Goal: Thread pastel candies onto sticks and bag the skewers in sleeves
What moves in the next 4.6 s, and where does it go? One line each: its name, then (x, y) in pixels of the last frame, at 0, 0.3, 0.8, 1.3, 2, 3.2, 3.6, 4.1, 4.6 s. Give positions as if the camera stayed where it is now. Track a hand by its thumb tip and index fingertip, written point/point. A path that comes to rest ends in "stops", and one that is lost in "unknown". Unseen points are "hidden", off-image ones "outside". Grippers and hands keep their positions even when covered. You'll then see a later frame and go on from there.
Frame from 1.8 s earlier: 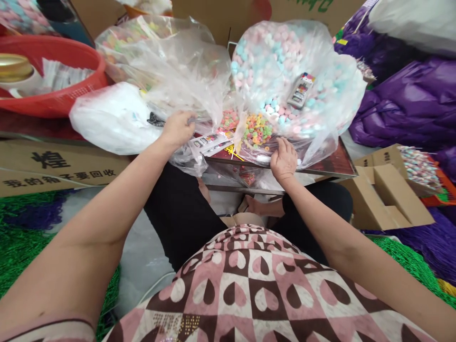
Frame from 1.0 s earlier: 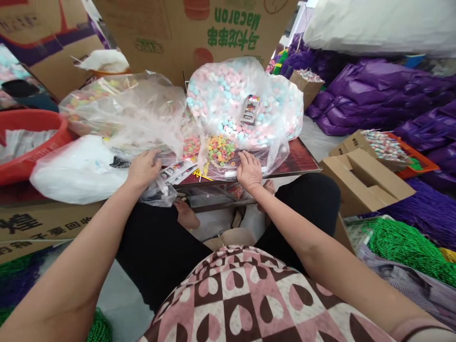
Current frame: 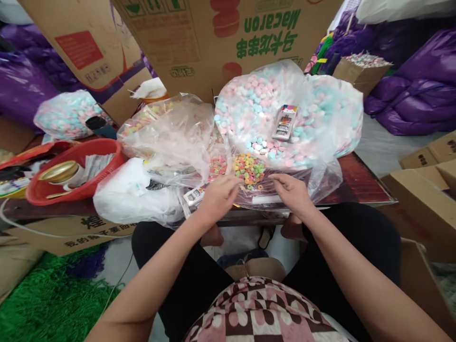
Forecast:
thin white stick: hidden hidden hidden hidden (290, 177) (290, 191) (293, 169) (291, 160) (291, 165)
white macaron candy: hidden hidden hidden hidden hidden hidden (257, 140) (267, 154) (272, 158)
left hand: (239, 185)/(247, 182) (245, 198)/(251, 193) (249, 189)/(252, 188) (270, 196)/(267, 198) (265, 196)/(265, 201) (261, 148)/(260, 147) (257, 142)/(256, 142) (272, 152)/(267, 155) (274, 163)/(274, 163)
right hand: (275, 180)/(266, 177) (272, 186)/(265, 185) (280, 191)/(278, 193) (283, 192)/(282, 196) (283, 173)/(278, 172) (280, 172)/(273, 172) (283, 155)/(278, 156) (277, 155)/(276, 158) (274, 160)/(275, 161)

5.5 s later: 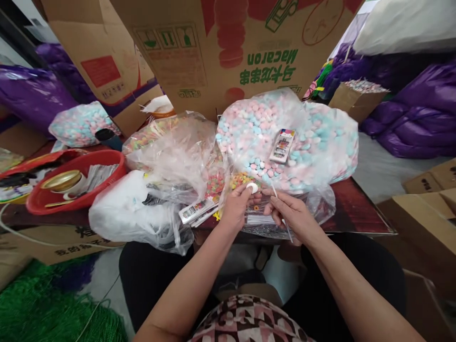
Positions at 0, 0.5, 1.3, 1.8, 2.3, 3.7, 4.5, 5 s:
thin white stick: (281, 213) (278, 221) (271, 212) (272, 209) (265, 196) (269, 198) (272, 216) (272, 217)
white macaron candy: (252, 188) (256, 189) (252, 187) (265, 195) (259, 189) (265, 185) (266, 210) (265, 209)
left hand: (256, 185)/(255, 184) (259, 188)/(258, 182) (250, 189)/(254, 181) (255, 201)/(266, 190) (249, 194)/(247, 192) (258, 193)/(253, 195) (253, 190)/(253, 187) (259, 196)/(257, 195)
right hand: (269, 195)/(260, 191) (260, 203)/(261, 216) (264, 201)/(259, 208) (264, 198)/(265, 207) (261, 196)/(256, 197) (259, 194)/(262, 196) (269, 217)/(262, 220) (267, 215)/(260, 218)

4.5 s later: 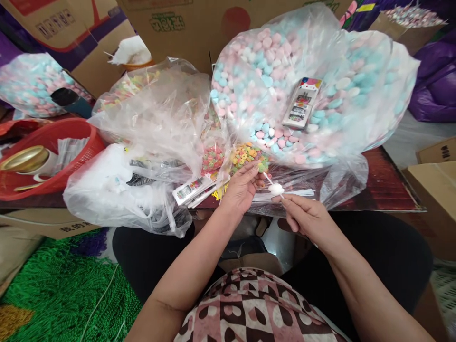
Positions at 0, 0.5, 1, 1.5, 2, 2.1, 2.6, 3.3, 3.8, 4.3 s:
thin white stick: (283, 198) (282, 199) (284, 194) (284, 191) (304, 186) (308, 187) (305, 184) (302, 187) (283, 193) (283, 195)
white macaron candy: (276, 190) (274, 189) (278, 185) (281, 186) (303, 173) (308, 174) (305, 172) (301, 175) (278, 186) (278, 187)
green candy ring: (262, 166) (269, 175) (273, 179) (287, 173) (303, 167) (308, 167) (305, 165) (301, 167) (276, 179) (274, 182)
pale blue macaron candy: hidden hidden hidden hidden hidden hidden hidden (276, 148) (266, 161) (264, 163)
left hand: (261, 166)/(259, 163) (268, 173)/(265, 173) (271, 181)/(275, 175) (274, 182)/(283, 180) (273, 140)/(270, 144) (272, 141)/(269, 145) (276, 141)/(273, 148) (281, 148)/(275, 138) (269, 161)/(266, 154) (260, 168)/(270, 156)
right hand: (280, 200)/(270, 201) (277, 197)/(267, 199) (277, 190)/(274, 205) (279, 189)/(279, 206) (304, 178)/(292, 183) (308, 177)/(295, 183) (307, 177)/(291, 181) (303, 179)/(287, 183) (280, 193)/(276, 203) (280, 193)/(272, 200)

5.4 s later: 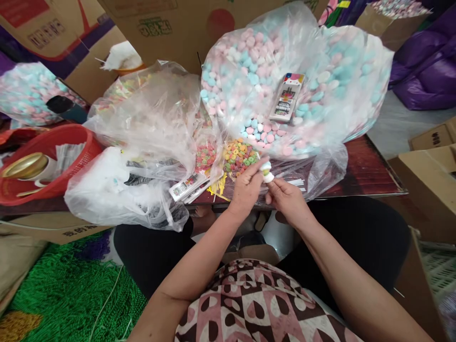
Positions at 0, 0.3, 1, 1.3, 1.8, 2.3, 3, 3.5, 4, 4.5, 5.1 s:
thin white stick: (273, 184) (267, 187) (285, 178) (282, 179) (276, 181) (273, 181) (274, 183) (277, 180) (277, 179) (265, 188) (270, 185)
white macaron candy: (269, 178) (262, 180) (282, 169) (278, 170) (272, 173) (268, 176) (269, 176) (272, 174) (273, 174) (260, 184) (265, 178)
green candy ring: (266, 172) (259, 174) (280, 161) (276, 163) (269, 167) (265, 170) (266, 170) (269, 168) (270, 167) (256, 178) (262, 174)
pale blue macaron candy: (265, 166) (257, 168) (278, 154) (275, 157) (267, 160) (263, 164) (264, 164) (266, 161) (267, 161) (253, 173) (259, 169)
orange candy ring: hidden hidden hidden hidden hidden hidden hidden hidden hidden (241, 163) (253, 165)
left hand: (263, 171)/(272, 161) (252, 158)/(261, 157) (246, 166)/(250, 168) (249, 174)/(249, 175) (253, 173)/(257, 175) (249, 166)/(246, 162) (231, 185)/(234, 185) (247, 178)/(247, 175) (249, 171)/(252, 171) (245, 159)/(239, 160) (249, 166)/(256, 163)
right hand: (266, 180)/(265, 192) (264, 184)/(260, 190) (284, 171)/(282, 177) (280, 173)/(276, 178) (274, 177)/(271, 182) (270, 180)/(268, 186) (271, 181)/(269, 186) (273, 179)/(271, 183) (274, 179)/(271, 184) (263, 187)/(260, 194) (267, 182)/(263, 188)

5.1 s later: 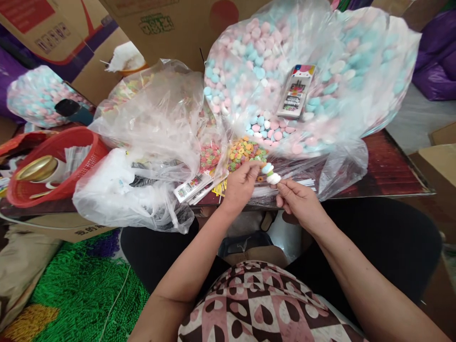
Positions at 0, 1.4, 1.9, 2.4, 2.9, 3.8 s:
thin white stick: (279, 185) (272, 189) (276, 188) (301, 175) (312, 171) (303, 172)
white macaron candy: (274, 179) (267, 184) (270, 182) (300, 164) (312, 160) (301, 163)
green candy ring: (270, 174) (264, 178) (267, 176) (300, 157) (313, 153) (301, 156)
pale blue macaron candy: (267, 169) (261, 172) (263, 170) (301, 151) (314, 145) (301, 148)
orange candy ring: (261, 164) (256, 166) (260, 165) (301, 143) (315, 135) (300, 140)
left hand: (256, 166)/(263, 163) (256, 163)/(256, 164) (251, 154)/(267, 162) (271, 137)/(274, 133) (256, 133)/(254, 136) (258, 133)/(260, 132)
right hand: (276, 182)/(271, 188) (269, 188)/(265, 197) (274, 185)/(268, 195) (297, 168)/(287, 176) (311, 164)/(298, 170) (301, 167)/(293, 176)

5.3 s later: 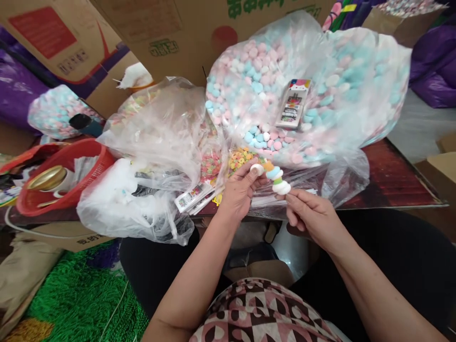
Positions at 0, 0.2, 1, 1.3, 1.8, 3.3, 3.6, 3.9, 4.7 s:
thin white stick: (286, 195) (278, 200) (280, 197) (280, 196) (280, 196) (265, 200) (266, 202) (267, 201) (451, 194)
white macaron candy: (281, 188) (273, 194) (275, 191) (275, 190) (275, 190) (259, 193) (263, 193) (263, 195) (441, 184)
green candy ring: (278, 181) (268, 188) (270, 185) (270, 184) (270, 185) (256, 187) (286, 185) (325, 183) (434, 176)
pale blue macaron candy: (274, 173) (263, 182) (266, 179) (266, 179) (267, 179) (254, 181) (260, 183) (259, 183) (428, 170)
orange candy ring: (269, 166) (258, 176) (259, 175) (259, 174) (260, 175) (250, 175) (280, 173) (318, 170) (423, 164)
pale pink macaron candy: (256, 170) (250, 165) (251, 165) (251, 165) (255, 166) (248, 168) (256, 171) (255, 172) (416, 158)
left hand: (260, 167)/(259, 160) (255, 162)/(252, 156) (255, 165)/(251, 155) (253, 165)/(251, 156) (256, 169)/(261, 159) (239, 155)/(252, 161) (249, 162)/(259, 171) (243, 165)/(259, 168) (266, 175)/(259, 161)
right hand: (286, 195)/(276, 199) (276, 200)/(268, 205) (279, 196)/(273, 202) (279, 196)/(275, 205) (278, 196)/(274, 204) (265, 205)/(257, 207) (264, 205)/(258, 210) (265, 203)/(261, 213) (447, 194)/(425, 203)

